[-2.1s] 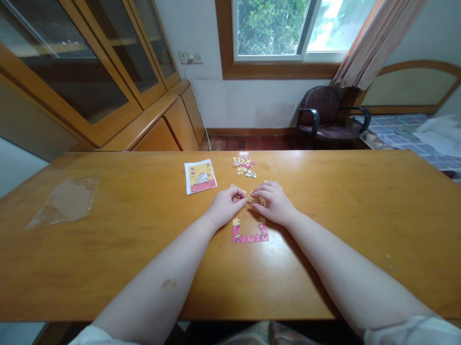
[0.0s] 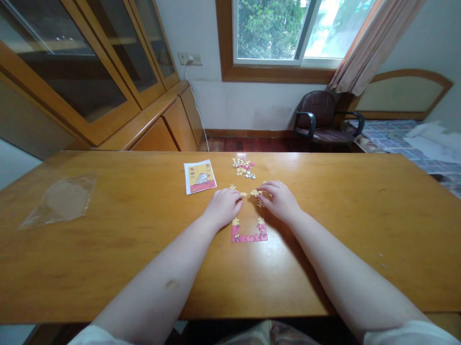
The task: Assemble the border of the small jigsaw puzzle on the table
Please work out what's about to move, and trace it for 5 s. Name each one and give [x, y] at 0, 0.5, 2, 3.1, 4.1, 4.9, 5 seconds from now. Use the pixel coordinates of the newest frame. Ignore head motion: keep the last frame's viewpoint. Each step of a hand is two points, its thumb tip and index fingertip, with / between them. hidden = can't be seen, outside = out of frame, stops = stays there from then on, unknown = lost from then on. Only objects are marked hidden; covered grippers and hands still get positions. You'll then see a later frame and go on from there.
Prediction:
left hand: [241, 202]/[244, 200] [240, 202]/[244, 200] [240, 202]/[244, 200] [244, 207]/[245, 194] [236, 194]/[238, 196] [232, 189]/[234, 190] [232, 188]/[233, 190]
right hand: [258, 194]/[255, 192] [252, 194]/[250, 192] [253, 195]/[250, 197] [258, 183]/[265, 195] [290, 184]/[290, 189] [277, 191]/[273, 192] [280, 189]/[276, 189]

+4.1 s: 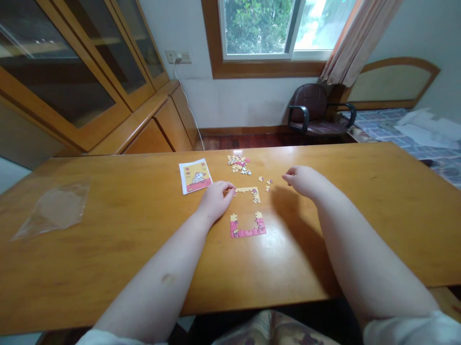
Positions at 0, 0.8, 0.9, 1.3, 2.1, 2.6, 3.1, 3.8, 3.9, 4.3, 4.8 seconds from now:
yellow and pink jigsaw piece: [261, 178] [261, 178] [261, 178] [261, 178] [261, 178] [261, 178] [260, 179] [262, 181] [263, 182] [265, 184] [265, 187]
left hand: [233, 191]/[235, 192] [228, 185]/[231, 187] [228, 185]/[230, 187] [228, 186]/[231, 188] [223, 184]/[225, 186] [216, 190]/[217, 192] [220, 200]/[217, 198] [221, 199]/[220, 199] [221, 198]/[220, 199] [216, 194]/[217, 194] [213, 193]/[214, 194]
right hand: [285, 177]/[285, 183] [273, 185]/[269, 186] [276, 183]/[272, 183] [273, 183]/[269, 183] [271, 186]/[270, 187] [272, 184]/[270, 185] [267, 182]/[262, 179] [265, 185]/[263, 183] [266, 185]/[263, 184] [266, 186]/[266, 184] [266, 188]/[267, 188]

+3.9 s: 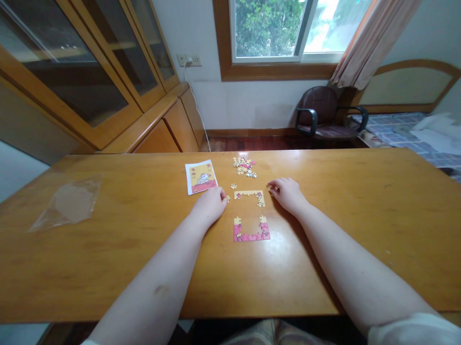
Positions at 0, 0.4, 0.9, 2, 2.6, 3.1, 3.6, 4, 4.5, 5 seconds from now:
yellow and pink jigsaw piece: [269, 186] [270, 188] [270, 191] [269, 194] [256, 196] [253, 201] [243, 199] [237, 200] stops
left hand: [225, 200]/[224, 201] [221, 196]/[221, 196] [218, 194]/[219, 196] [223, 191]/[224, 194] [246, 204]/[250, 196] [249, 205]/[250, 200] [243, 201]/[242, 199] [235, 201]/[235, 201] stops
right hand: [271, 189]/[268, 187] [272, 189]/[272, 188] [271, 192]/[272, 192] [270, 197]/[270, 194] [258, 198]/[262, 196] [254, 202]/[258, 200] [263, 193]/[263, 193] [266, 190]/[266, 190] stops

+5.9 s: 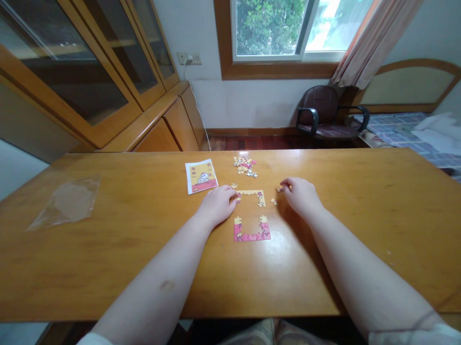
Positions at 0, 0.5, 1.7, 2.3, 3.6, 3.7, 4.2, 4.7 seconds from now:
yellow and pink jigsaw piece: [274, 201] [274, 201] [274, 201] [274, 201] [274, 206] [274, 205] [272, 201] [261, 199]
left hand: [236, 200]/[239, 199] [237, 201]/[238, 198] [232, 193]/[235, 194] [232, 193]/[235, 194] [233, 195]/[236, 196] [234, 195]/[237, 196] [234, 194]/[236, 196] [249, 210]/[255, 202]
right hand: [286, 186]/[280, 187] [285, 189]/[283, 190] [285, 191]/[279, 190] [285, 190]/[279, 193] [280, 209]/[277, 208] [280, 209]/[277, 208] [277, 206]/[274, 205] [262, 204]/[260, 198]

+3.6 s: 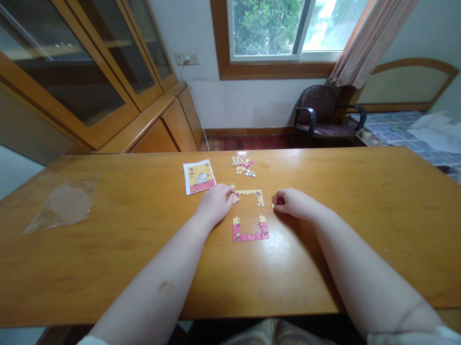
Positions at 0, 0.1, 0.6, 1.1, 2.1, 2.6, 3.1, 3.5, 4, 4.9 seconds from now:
yellow and pink jigsaw piece: [273, 205] [273, 205] [271, 201] [259, 199] [252, 207] [237, 206] stops
left hand: [232, 195]/[235, 196] [232, 195]/[235, 196] [232, 194]/[235, 197] [248, 210]/[253, 202] [250, 211]/[251, 207] [235, 206]/[235, 205] stops
right hand: [278, 208]/[275, 207] [279, 209]/[276, 207] [276, 205]/[273, 205] [260, 204]/[258, 198] [252, 207]/[256, 202] [256, 201]/[255, 199] stops

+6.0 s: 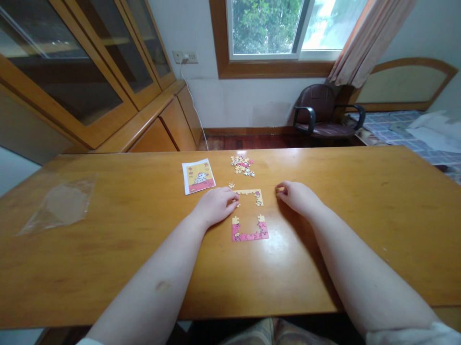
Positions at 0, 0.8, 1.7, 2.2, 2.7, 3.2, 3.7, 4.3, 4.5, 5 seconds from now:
yellow and pink jigsaw piece: [279, 192] [279, 195] [275, 202] [274, 203] [272, 207] [271, 209] [271, 209] [264, 209] [261, 211] [260, 212]
left hand: [237, 203]/[238, 203] [237, 202]/[238, 203] [231, 193]/[232, 196] [234, 195]/[235, 199] [256, 232]/[260, 232] [254, 230]/[261, 222] [253, 225]/[261, 219] [254, 231]/[262, 222] stops
right hand: [280, 193]/[278, 190] [282, 197]/[278, 196] [279, 203]/[277, 203] [277, 205]/[276, 204] [276, 209]/[276, 209] [277, 211]/[274, 209] [276, 213]/[275, 212] [267, 208]/[265, 209] [265, 210]/[262, 211] [263, 212]/[257, 213]

